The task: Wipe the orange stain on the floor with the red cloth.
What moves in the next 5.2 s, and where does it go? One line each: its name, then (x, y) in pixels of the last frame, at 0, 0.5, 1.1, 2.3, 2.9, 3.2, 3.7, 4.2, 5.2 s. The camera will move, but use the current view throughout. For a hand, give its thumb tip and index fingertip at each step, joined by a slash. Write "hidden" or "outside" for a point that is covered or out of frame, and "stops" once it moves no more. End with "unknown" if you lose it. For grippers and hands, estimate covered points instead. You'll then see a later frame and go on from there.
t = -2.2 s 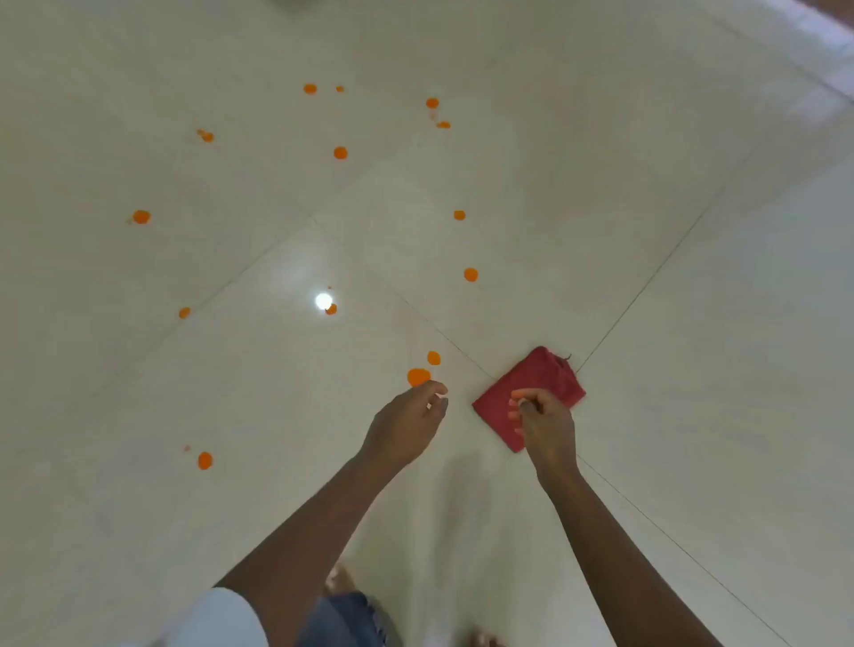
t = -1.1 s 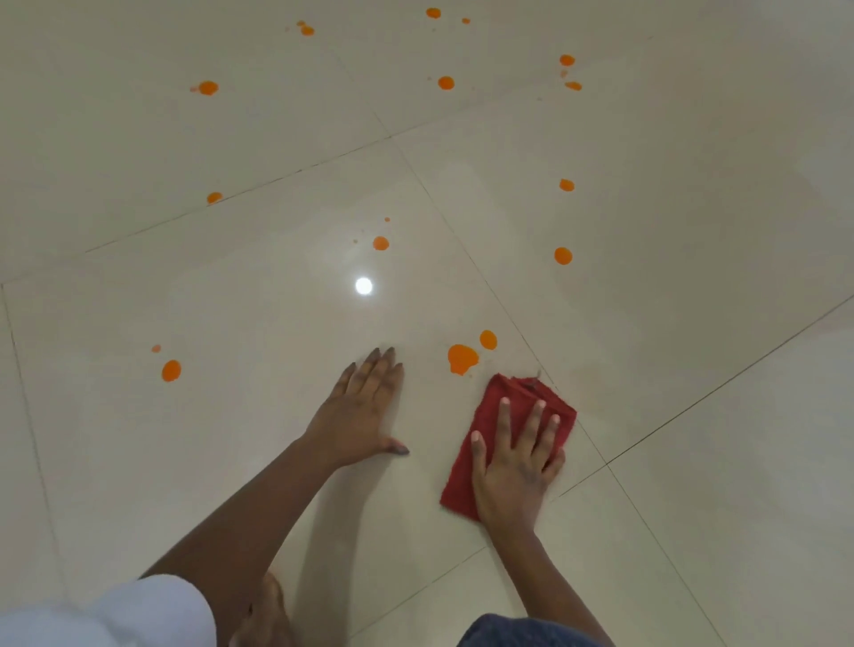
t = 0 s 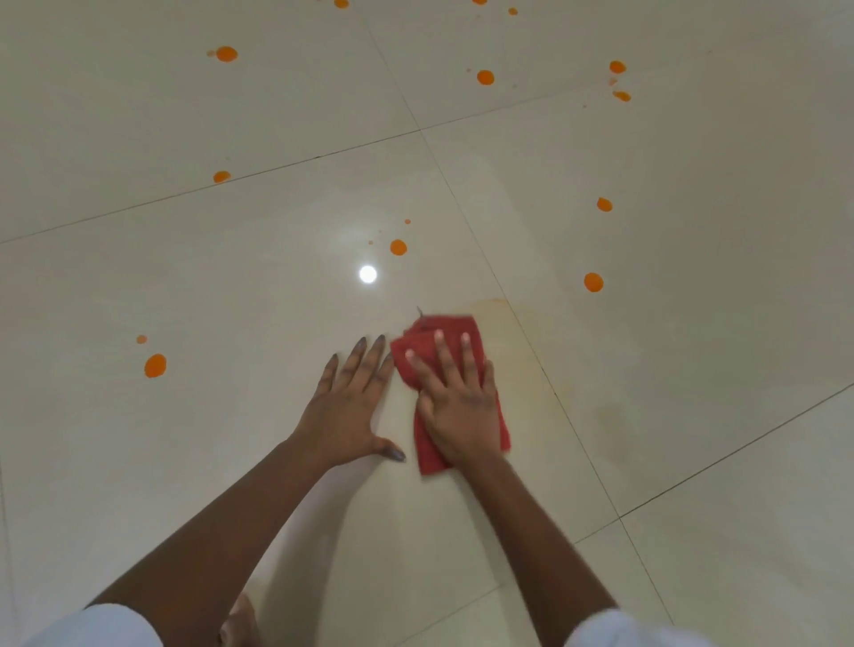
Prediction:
red cloth: (452, 391) (450, 375) (527, 366) (310, 455) (203, 350) (165, 399) (159, 348) (254, 326) (478, 382)
left hand: (412, 454)/(389, 348) (416, 453)/(385, 345) (420, 443)/(388, 337) (250, 493)/(168, 423) (189, 485)/(80, 407) (185, 487)/(78, 412) (196, 472)/(88, 407) (218, 464)/(142, 381) (360, 429)/(333, 360)
right hand: (422, 395)/(410, 353) (422, 380)/(410, 340) (504, 364)/(504, 326) (277, 474)/(258, 430) (168, 364)/(155, 332) (127, 429)/(105, 398) (124, 368)/(100, 342) (223, 336)/(213, 304) (453, 376)/(454, 331)

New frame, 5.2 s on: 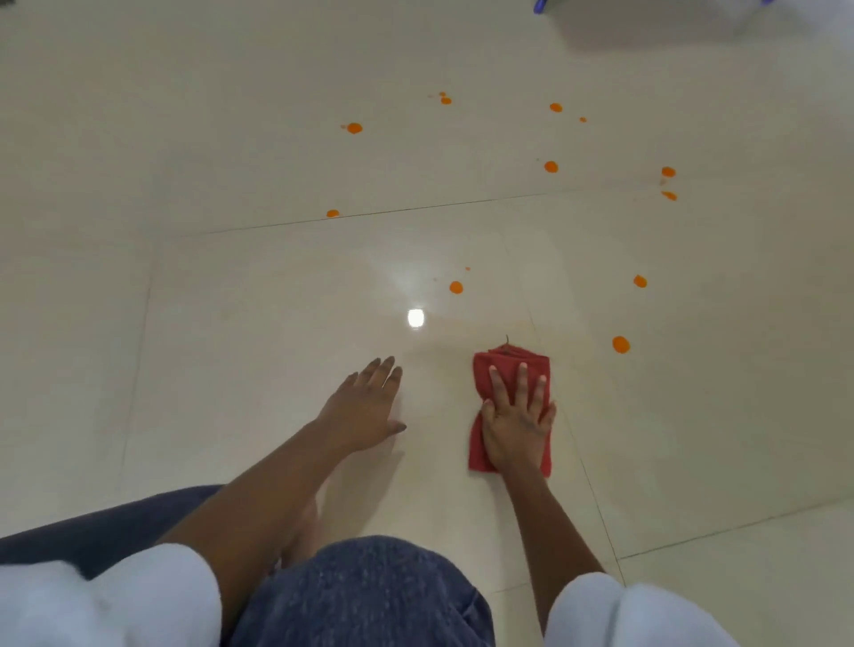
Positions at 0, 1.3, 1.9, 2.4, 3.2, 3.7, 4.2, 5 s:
red cloth: (511, 411) (643, 407) (586, 370) (618, 364) (537, 364) (517, 301) (527, 318) (541, 284)
left hand: (407, 418)/(399, 359) (531, 391)/(547, 316) (537, 387)/(549, 314) (530, 379)/(548, 319) (475, 362)/(448, 318) (431, 340)/(416, 265) stops
right hand: (491, 400)/(499, 364) (626, 385)/(648, 371) (563, 356)/(572, 335) (602, 350)/(613, 327) (515, 353)/(523, 330) (499, 290)/(505, 269) (508, 302)/(522, 283) (526, 275)/(538, 252)

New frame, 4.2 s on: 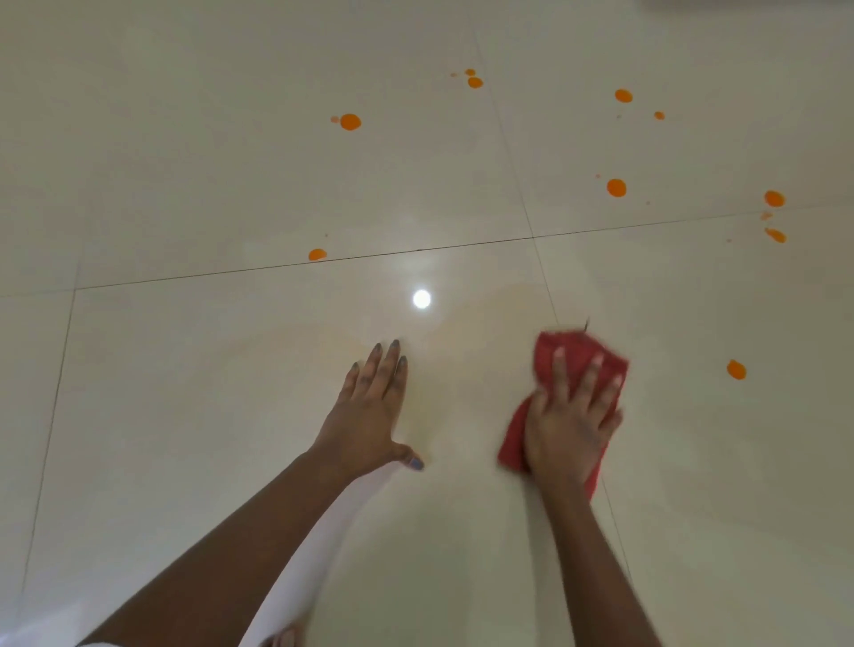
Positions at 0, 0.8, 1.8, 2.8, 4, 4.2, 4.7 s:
red cloth: (566, 412) (582, 356) (565, 482) (645, 467) (693, 390) (704, 280) (598, 258)
left hand: (428, 457)/(402, 349) (428, 447)/(403, 342) (479, 478)/(486, 373) (584, 406)/(601, 316) (609, 382)/(582, 274) (620, 372)/(594, 265) (563, 353)/(513, 272)
right hand: (539, 390)/(557, 355) (561, 343)/(578, 308) (532, 468)/(543, 426) (613, 437)/(621, 402) (659, 390)/(647, 341) (680, 268)/(672, 242) (575, 248)/(563, 222)

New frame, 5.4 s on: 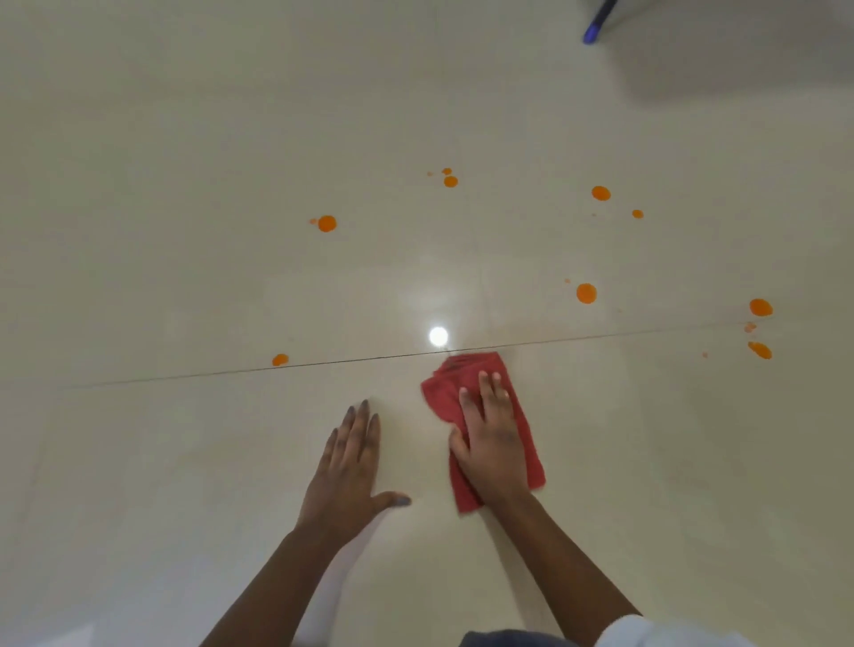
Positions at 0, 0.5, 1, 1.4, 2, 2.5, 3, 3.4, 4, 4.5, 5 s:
red cloth: (486, 428) (299, 444) (295, 412) (291, 345) (337, 407) (280, 376) (315, 412) (266, 404) (325, 374) (408, 438) (422, 420)
left hand: (412, 489)/(367, 427) (269, 513)/(198, 442) (258, 503)/(177, 435) (266, 503)/(176, 434) (268, 508)/(178, 439) (265, 502)/(179, 435) (273, 507)/(187, 439) (269, 507)/(184, 439) (299, 475)/(231, 414) (355, 471)/(304, 401) (344, 429)/(319, 381)
right hand: (460, 428)/(467, 396) (287, 419)/(278, 418) (242, 435)/(231, 404) (250, 354)/(230, 322) (283, 410)/(283, 380) (228, 385)/(210, 360) (259, 418)/(246, 386) (210, 405)/(193, 378) (274, 378)/(265, 347) (358, 448)/(341, 413) (386, 420)/(366, 380)

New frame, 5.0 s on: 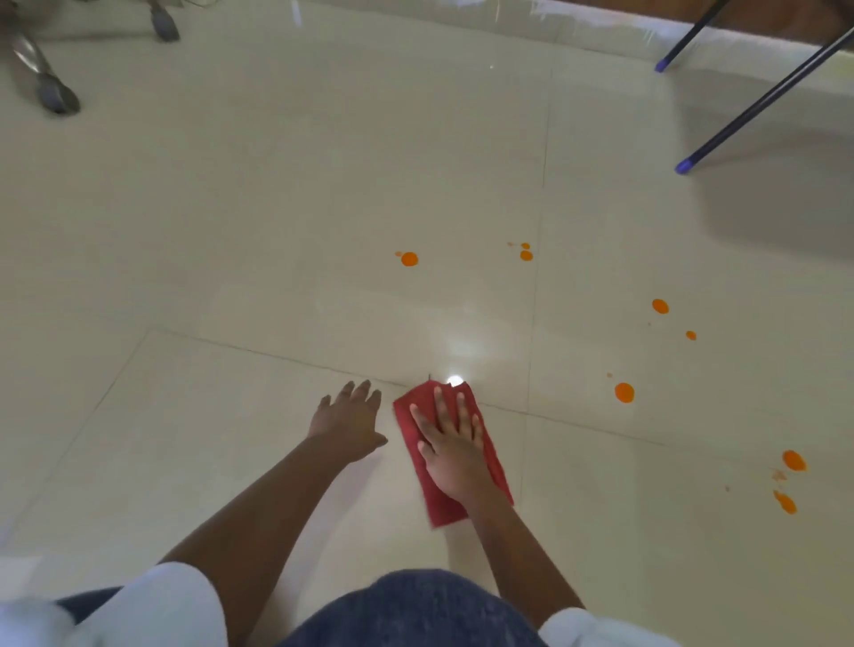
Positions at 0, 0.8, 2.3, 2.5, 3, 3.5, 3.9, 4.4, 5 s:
red cloth: (452, 451) (431, 347) (422, 242) (381, 265) (413, 231) (397, 238) (425, 246) (473, 325) (494, 364)
left hand: (384, 432)/(377, 383) (379, 347)/(362, 299) (358, 304)/(344, 235) (355, 300)/(342, 231) (359, 296)/(341, 232) (329, 313)/(303, 252) (334, 320)/(311, 252) (381, 336)/(373, 269) (464, 368)/(475, 345)
right hand: (421, 438)/(416, 397) (421, 319)/(418, 302) (403, 236)/(410, 218) (351, 261)/(355, 241) (389, 226)/(394, 205) (377, 230)/(382, 211) (401, 239)/(405, 220) (447, 314)/(464, 298) (519, 383)/(537, 377)

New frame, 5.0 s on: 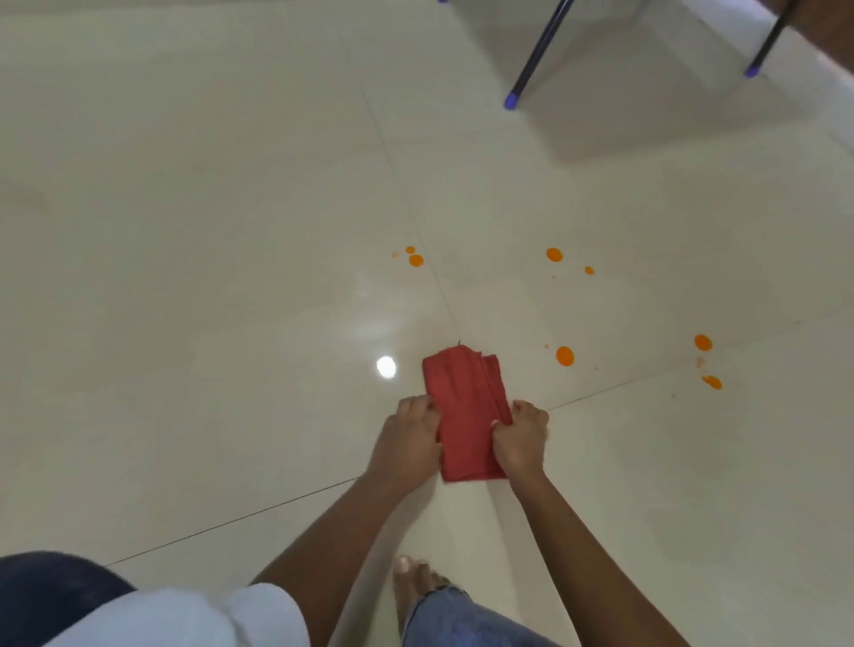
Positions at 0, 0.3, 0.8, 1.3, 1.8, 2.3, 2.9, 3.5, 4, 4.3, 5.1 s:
red cloth: (468, 415) (481, 418) (474, 392) (534, 385) (554, 393) (483, 410) (486, 400) (462, 368) (451, 347) (473, 311) (464, 306)
left hand: (443, 439)/(441, 404) (471, 381)/(487, 400) (467, 358)/(484, 368) (426, 414)/(439, 396) (504, 326)/(529, 303) (436, 445)/(433, 443) (422, 420)/(418, 386) (409, 406)/(363, 357) (430, 394)/(371, 335) (415, 350)/(356, 295) (405, 353)/(351, 292)
right hand: (501, 422)/(512, 403) (474, 412)/(466, 409) (482, 379)/(482, 393) (545, 326)/(544, 348) (585, 315)/(581, 332) (488, 453)/(487, 457) (462, 415)/(447, 395) (430, 369)/(427, 335) (420, 355)/(412, 330) (438, 304)/(443, 272) (430, 300)/(434, 271)

